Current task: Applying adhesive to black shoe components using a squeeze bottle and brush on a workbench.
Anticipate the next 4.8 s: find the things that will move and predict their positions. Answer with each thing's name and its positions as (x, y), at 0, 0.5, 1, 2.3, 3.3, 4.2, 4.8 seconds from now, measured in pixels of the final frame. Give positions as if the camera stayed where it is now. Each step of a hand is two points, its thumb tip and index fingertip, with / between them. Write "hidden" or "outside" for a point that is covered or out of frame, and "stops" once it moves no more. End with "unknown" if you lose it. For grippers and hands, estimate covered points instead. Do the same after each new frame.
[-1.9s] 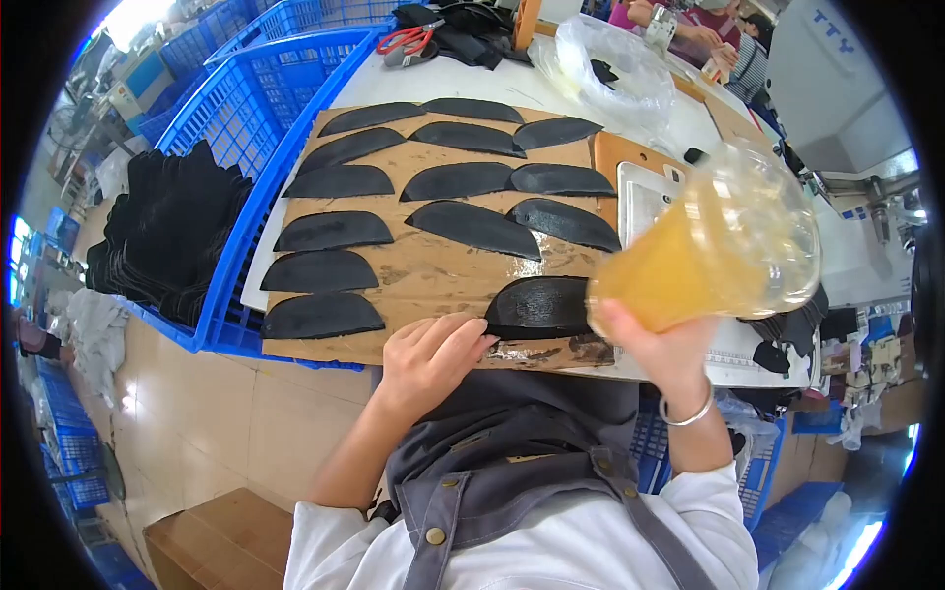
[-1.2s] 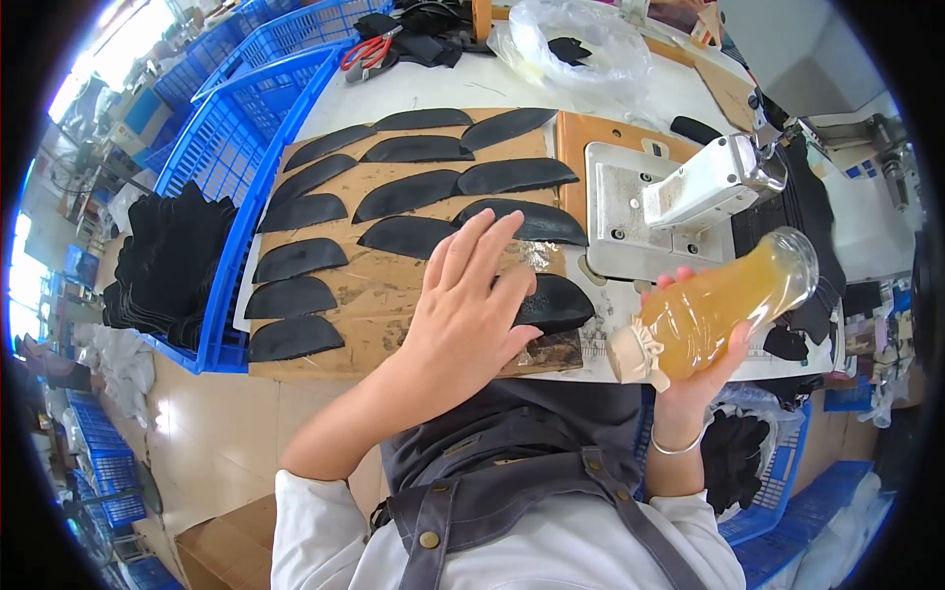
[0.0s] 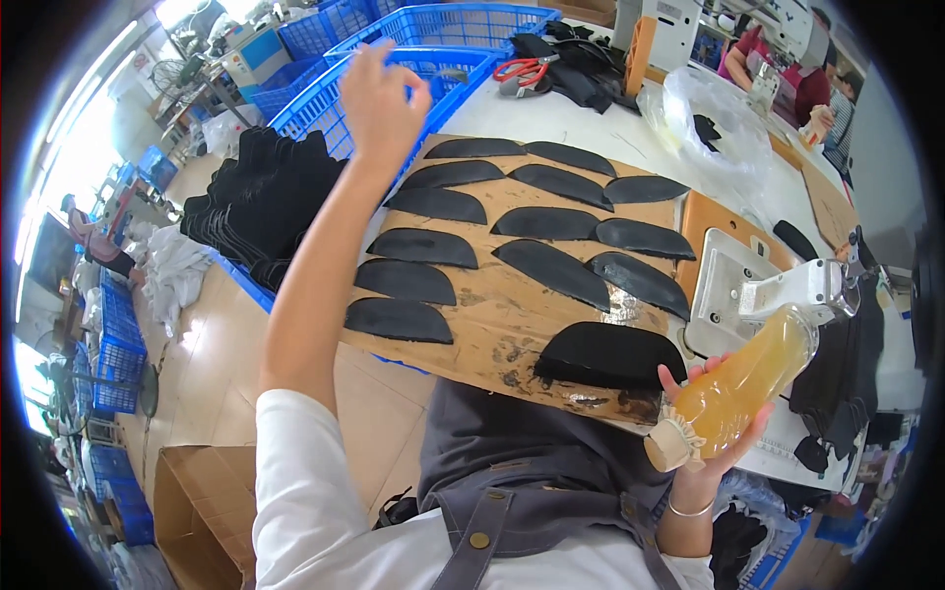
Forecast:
clear squeeze bottle of yellow adhesive: (735, 386) (741, 367) (748, 343) (799, 324) (803, 418) (743, 408) (730, 392)
black crescent shoe piece: (475, 150) (478, 156) (459, 163) stops
black crescent shoe piece: (610, 350) (610, 350) (610, 350) (610, 350) (640, 355) (662, 346) (429, 90)
left hand: (420, 86)/(412, 86) (468, 168)/(453, 160) (532, 354)/(543, 325) (532, 370)/(538, 359) (601, 396)/(602, 355) (630, 357)/(627, 346) (405, 119)/(390, 122)

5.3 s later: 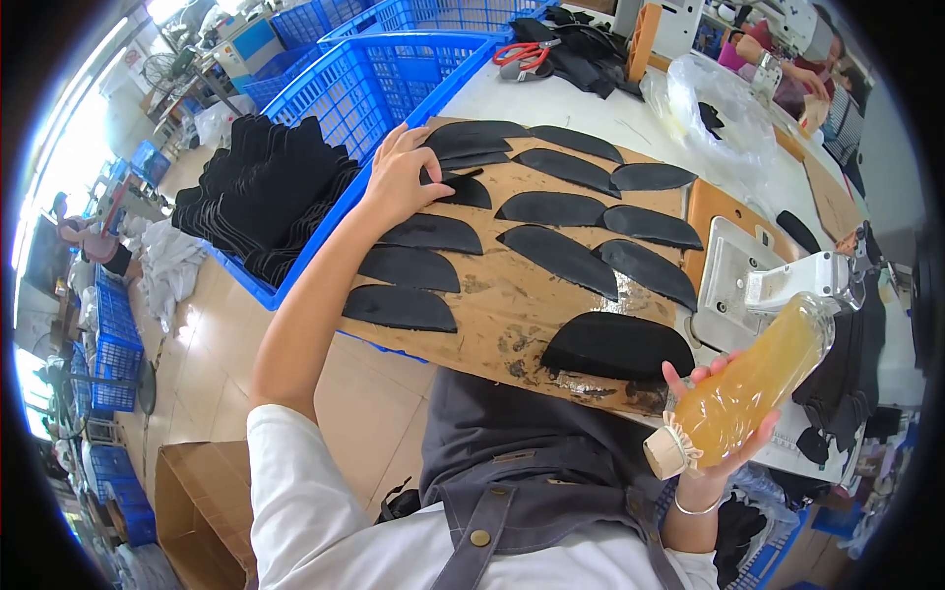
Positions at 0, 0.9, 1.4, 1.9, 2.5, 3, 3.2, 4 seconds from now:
clear squeeze bottle of yellow adhesive: (743, 383) (749, 384) (755, 294) (652, 229) (789, 294) (665, 253) (762, 305) (782, 393)
black crescent shoe piece: (458, 177) (439, 184) stops
left hand: (445, 188)/(430, 180) (437, 200)/(414, 178) (540, 371)/(556, 343) (540, 365)/(546, 352) (536, 362)/(546, 347) (533, 364)/(543, 350) (532, 360)/(541, 348) (638, 383)/(671, 316)
right hand: (779, 417)/(737, 353) (786, 417)/(741, 349) (733, 325)/(727, 245) (551, 327)/(603, 256) (717, 340)/(752, 310) (565, 341)/(627, 267) (654, 358)/(698, 309) (799, 422)/(775, 359)

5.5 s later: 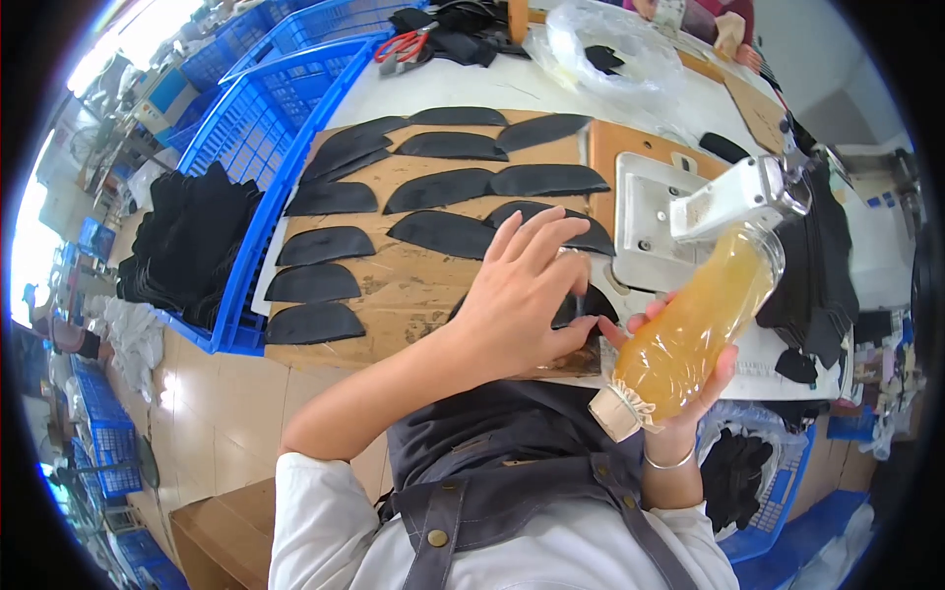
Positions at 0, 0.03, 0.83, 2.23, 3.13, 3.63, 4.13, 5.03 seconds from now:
clear squeeze bottle of yellow adhesive: (694, 327) (695, 325) (692, 324) (682, 278) (699, 212) (546, 205) (784, 336) (707, 330)
black crescent shoe piece: (570, 305) (564, 307) (305, 207) (320, 230) stops
left hand: (577, 314)/(572, 291) (576, 313)/(570, 292) (325, 208)/(304, 206) (445, 348)/(447, 315) (454, 346)/(456, 331) (453, 346)/(454, 331) (440, 337)/(414, 320) (583, 344)/(597, 285)
right hand: (742, 353)/(674, 290) (742, 353)/(676, 289) (746, 345)/(684, 285) (718, 311)/(662, 235) (630, 285)/(670, 224) (458, 312)/(491, 254) (784, 351)/(780, 289) (756, 351)/(699, 292)

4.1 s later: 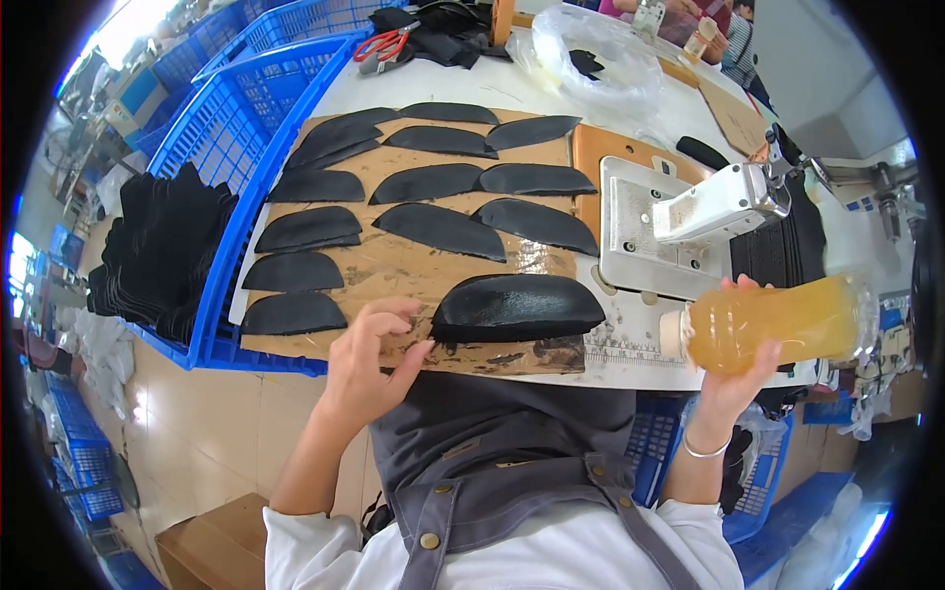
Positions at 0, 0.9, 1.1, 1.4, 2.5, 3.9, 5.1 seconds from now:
clear squeeze bottle of yellow adhesive: (768, 324) (694, 323) (697, 321) (687, 319) (681, 322) (674, 315) (671, 315)
black crescent shoe piece: (518, 302) (518, 302) (581, 311) (574, 308) (576, 296) hidden hidden
left hand: (430, 342)/(405, 326) (575, 342)/(587, 284) (574, 351)/(576, 304) (577, 336)/(568, 297) (572, 310)/(548, 284) (325, 218)/(306, 205) (201, 215)/(186, 218)
right hand: (770, 338)/(762, 281) (742, 340)/(685, 287) (743, 338)/(688, 285) (738, 334)/(677, 280) (735, 336)/(668, 281) (728, 323)/(662, 282) (725, 314)/(657, 279)

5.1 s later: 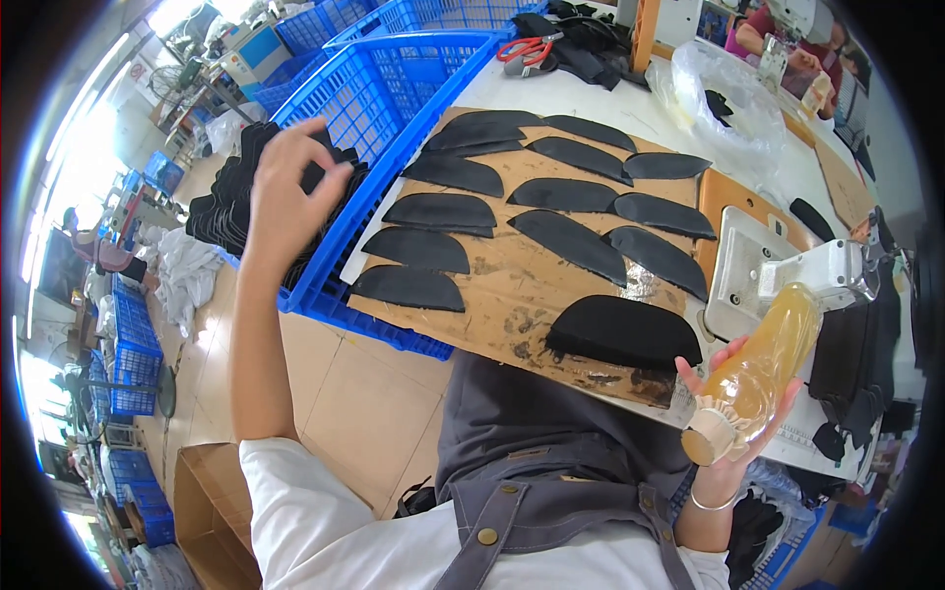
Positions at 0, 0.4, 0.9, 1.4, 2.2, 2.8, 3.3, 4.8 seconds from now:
clear squeeze bottle of yellow adhesive: (758, 372) (757, 374) (758, 373) (756, 375) (751, 375) (749, 376) (750, 376) (757, 337)
black crescent shoe piece: hidden (418, 282) (416, 274) (430, 263) (423, 253) (419, 257) (431, 271) (408, 271)
black crescent shoe piece: (409, 288) (409, 288) (409, 288) (409, 288) (432, 270) (409, 288) (414, 294) (427, 296)
left hand: (339, 173)/(322, 172) (422, 282)/(420, 274) (424, 282)/(405, 268) (424, 283)/(392, 247) (406, 279)/(418, 271) (396, 278)/(397, 268) (414, 275)/(387, 263) (487, 382)/(481, 343)
right hand: (802, 382)/(754, 335) (797, 383)/(759, 330) (797, 383)/(759, 332) (796, 383)/(759, 331) (800, 383)/(747, 339) (798, 384)/(744, 341) (797, 384)/(745, 341) (791, 372)/(749, 294)

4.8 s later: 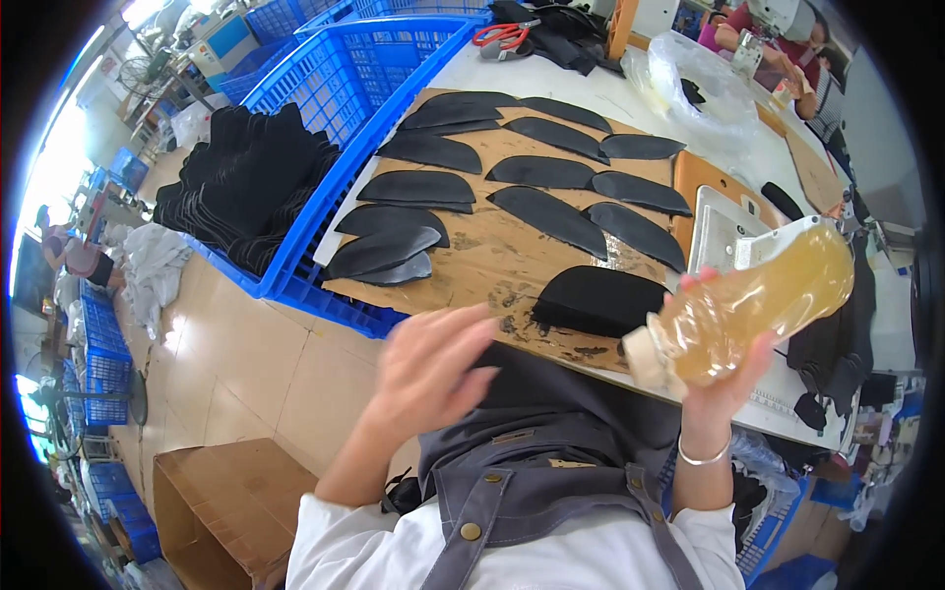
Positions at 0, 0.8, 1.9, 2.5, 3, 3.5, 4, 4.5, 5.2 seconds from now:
clear squeeze bottle of yellow adhesive: (743, 305) (662, 178) (762, 260) (785, 362) (779, 361) (770, 357) (747, 335) (746, 329) (743, 326)
black crescent shoe piece: (600, 296) (600, 296) (600, 296) (600, 296) (650, 316) (662, 322) (591, 243) (359, 58) (582, 100)
left hand: (473, 361)/(467, 319) (533, 325)/(535, 309) (529, 322)/(529, 312) (646, 340)/(666, 277) (650, 339)/(664, 285) (654, 346)/(668, 315) (586, 247)/(575, 221) (368, 60)/(345, 53) (582, 104)/(564, 99)
right hand: (779, 337)/(732, 266) (559, 270)/(602, 209) (660, 316)/(694, 275) (810, 400)/(786, 325) (802, 396)/(773, 325) (793, 394)/(757, 323) (776, 376)/(729, 303) (778, 366)/(733, 297) (770, 361)/(720, 301)

